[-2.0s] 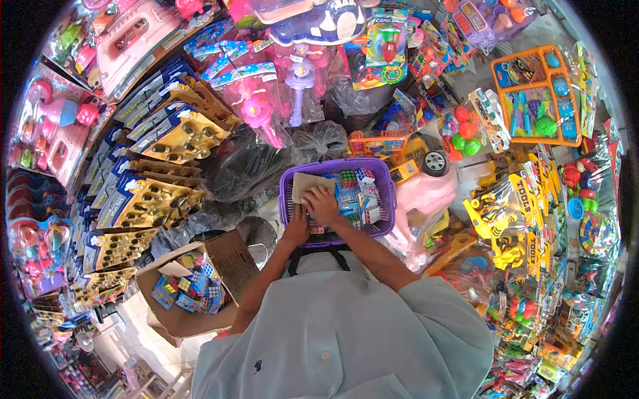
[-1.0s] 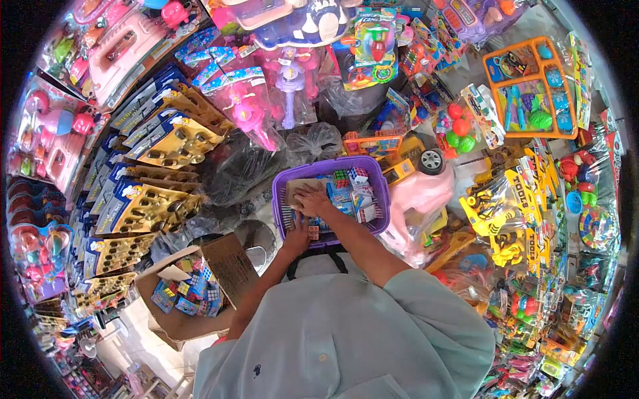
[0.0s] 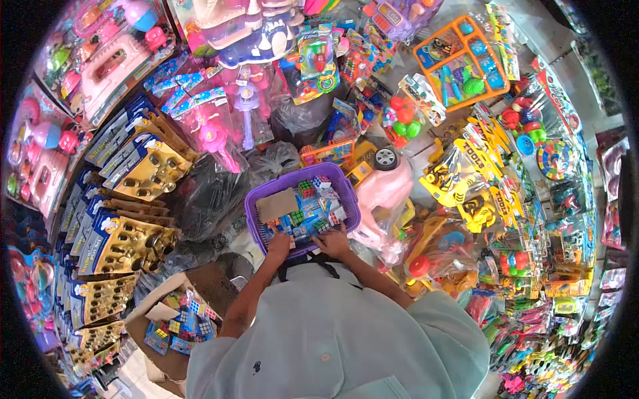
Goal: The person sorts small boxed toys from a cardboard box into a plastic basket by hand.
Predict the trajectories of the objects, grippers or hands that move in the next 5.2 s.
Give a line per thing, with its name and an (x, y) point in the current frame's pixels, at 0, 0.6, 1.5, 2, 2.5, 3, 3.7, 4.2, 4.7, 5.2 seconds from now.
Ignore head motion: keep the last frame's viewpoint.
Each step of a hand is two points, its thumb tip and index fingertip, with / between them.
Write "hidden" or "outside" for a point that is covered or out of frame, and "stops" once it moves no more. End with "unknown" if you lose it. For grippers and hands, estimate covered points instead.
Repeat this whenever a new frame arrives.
cube pack with cardboard backing: hidden hidden hidden hidden (177, 371) (209, 327) (192, 327) (215, 346) (264, 347) (341, 321)
blue cube pack with cardboard backing: hidden hidden hidden hidden hidden (195, 328) (172, 351) (189, 360) (250, 367) (285, 329)
left hand: (288, 243)/(286, 242) (303, 279)/(306, 272) (245, 365)/(250, 361) (217, 373)/(220, 370) (168, 381)/(174, 378) (189, 338)/(190, 334) (166, 356)/(161, 353) (181, 372)/(177, 364) (235, 367)/(239, 360) (266, 329)/(276, 322)
right hand: (315, 239)/(320, 240) (321, 276)/(327, 262) (296, 333)/(292, 329) (241, 350)/(248, 344) (169, 370)/(178, 367) (203, 332)/(198, 316) (192, 330)/(194, 321) (208, 355)/(211, 339) (263, 358)/(259, 342) (346, 328)/(341, 314)

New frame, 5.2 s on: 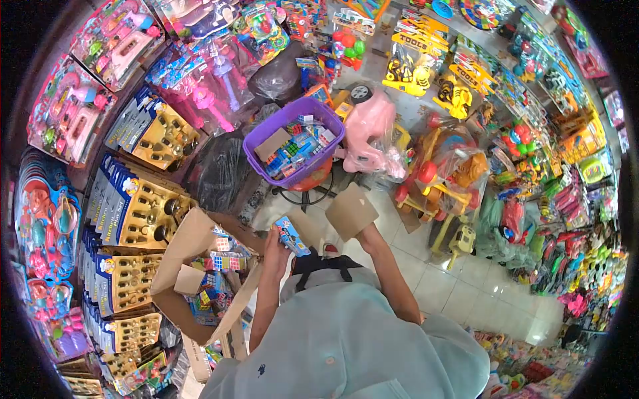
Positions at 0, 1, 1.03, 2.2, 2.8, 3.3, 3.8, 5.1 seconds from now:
cube pack with cardboard backing: (350, 210) (304, 133) (303, 133) (293, 128) stops
blue cube pack with cardboard backing: (297, 232) (277, 163) (277, 164) (284, 159) (290, 153) (286, 143) stops
left hand: (272, 227)/(283, 222) (259, 157)/(268, 156) (259, 157)/(268, 156) (266, 152)/(277, 154) (278, 157)/(277, 161) (279, 143)/(276, 138) (283, 167)/(277, 153) (247, 291)/(250, 282)
right hand: (354, 209)/(349, 204) (306, 126)/(298, 132) (305, 126)/(297, 133) (297, 141)/(304, 144) (299, 148)/(301, 144) (289, 164)/(284, 154) (294, 166)/(285, 158) (235, 262)/(232, 258)

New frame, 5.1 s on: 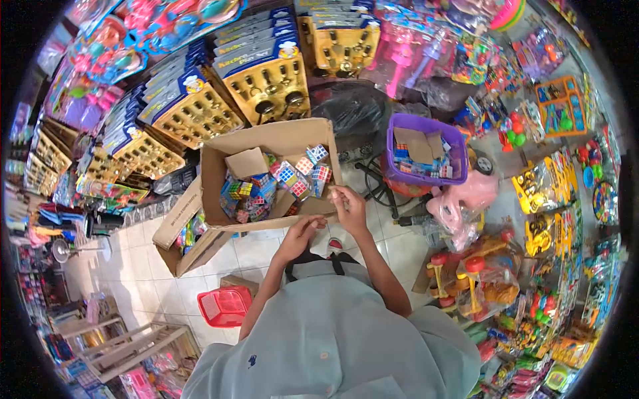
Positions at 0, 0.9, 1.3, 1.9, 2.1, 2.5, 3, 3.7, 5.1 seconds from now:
small black-edged puzzle cube: (241, 189) (244, 191) (245, 192) (244, 184) (242, 175) (253, 168) (317, 159) (413, 186) (412, 124)
puzzle cube in clear bag: (285, 174) (285, 174) (284, 172) (287, 175) (287, 174) (288, 167) (352, 167) (445, 219) (438, 167)
left hand: (316, 224)/(322, 219) (252, 193)/(251, 183) (255, 208)/(252, 188) (256, 197)/(252, 181) (252, 185)/(246, 175) (261, 172)/(261, 165) (319, 165)/(322, 154) (411, 183)/(408, 179) (412, 123)/(406, 128)
right hand: (335, 194)/(333, 188) (302, 178)/(306, 171) (290, 187)/(282, 167) (291, 180)/(287, 163) (295, 179)/(290, 167) (288, 183)/(291, 162) (350, 190)/(361, 167) (460, 222)/(452, 213) (447, 166)/(456, 166)

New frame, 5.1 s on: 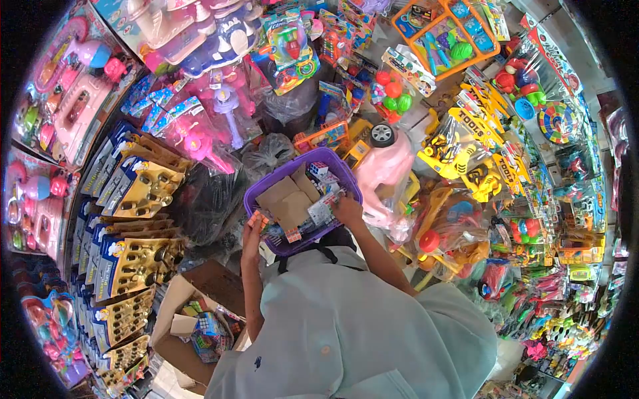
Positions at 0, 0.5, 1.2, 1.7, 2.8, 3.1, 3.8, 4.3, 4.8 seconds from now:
small black-edged puzzle cube: (258, 220) (283, 231) hidden hidden hidden hidden hidden hidden hidden
puzzle cube in clear bag: (323, 209) (325, 207) (328, 205) (335, 200) (332, 205) stops
left hand: (258, 216)/(259, 214) (287, 242)/(280, 224) (309, 232)/(300, 221) (303, 229)/(290, 222) (295, 209)/(294, 202) (289, 214)/(293, 212) (289, 228)/(293, 226) (298, 295)/(298, 295) (297, 334)/(293, 335)
right hand: (331, 204)/(342, 192) (329, 211)/(341, 193) (330, 209)/(343, 192) (337, 204)/(353, 188) (336, 176)/(339, 173) (335, 182)/(338, 177) (321, 226)/(320, 223) (336, 265)/(335, 264) (373, 307)/(370, 306)

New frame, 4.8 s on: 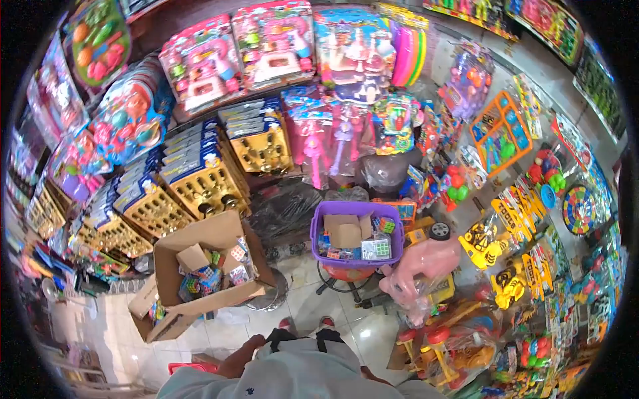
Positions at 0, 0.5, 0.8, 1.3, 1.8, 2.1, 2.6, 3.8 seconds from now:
wrapped white-edged puzzle cube: hidden (237, 252) (237, 252) (237, 252) (237, 252) (237, 252) (238, 249) (213, 271)
left hand: (271, 344)/(266, 344) (261, 366)/(260, 367) (254, 368)/(254, 368) (240, 368)/(244, 367) (177, 303)/(185, 299) (176, 260)/(185, 261) (214, 277)/(205, 277) (184, 273)/(197, 271)
right hand: (353, 369)/(351, 369) (331, 312)/(331, 307) (289, 321)/(290, 317) (258, 342)/(265, 343) (187, 310)/(195, 311) (192, 257)/(199, 263) (234, 261)/(228, 252) (213, 267)/(218, 259)

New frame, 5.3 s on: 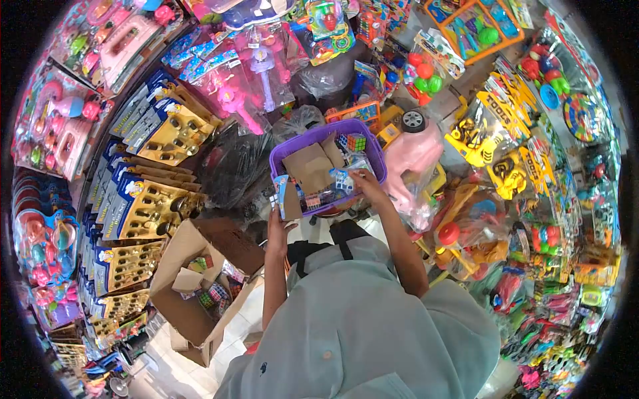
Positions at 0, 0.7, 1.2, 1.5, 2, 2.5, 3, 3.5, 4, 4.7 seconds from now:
blue cube pack with cardboard backing: (286, 198) (296, 178) (326, 177) (332, 189) (324, 191) (321, 189) (327, 186) stops
wrapped white-edged puzzle cube: (344, 179) (343, 144) stops
left hand: (276, 208)/(284, 205) (285, 181)/(296, 183) (311, 182)/(317, 184) (309, 185)/(305, 181) (307, 200)/(304, 196) (307, 194)/(303, 191) (285, 219)/(283, 214) (215, 267)/(221, 259) (204, 280)/(209, 277) (232, 287)/(224, 277)
right hand: (349, 175)/(352, 174) (351, 150)/(361, 139) (334, 171)/(333, 163) (331, 178)/(325, 172) (338, 195)/(334, 175) (337, 195)/(335, 173) (312, 203)/(314, 195) (208, 244)/(213, 241) (194, 272)/(195, 266) (249, 281)/(233, 273)

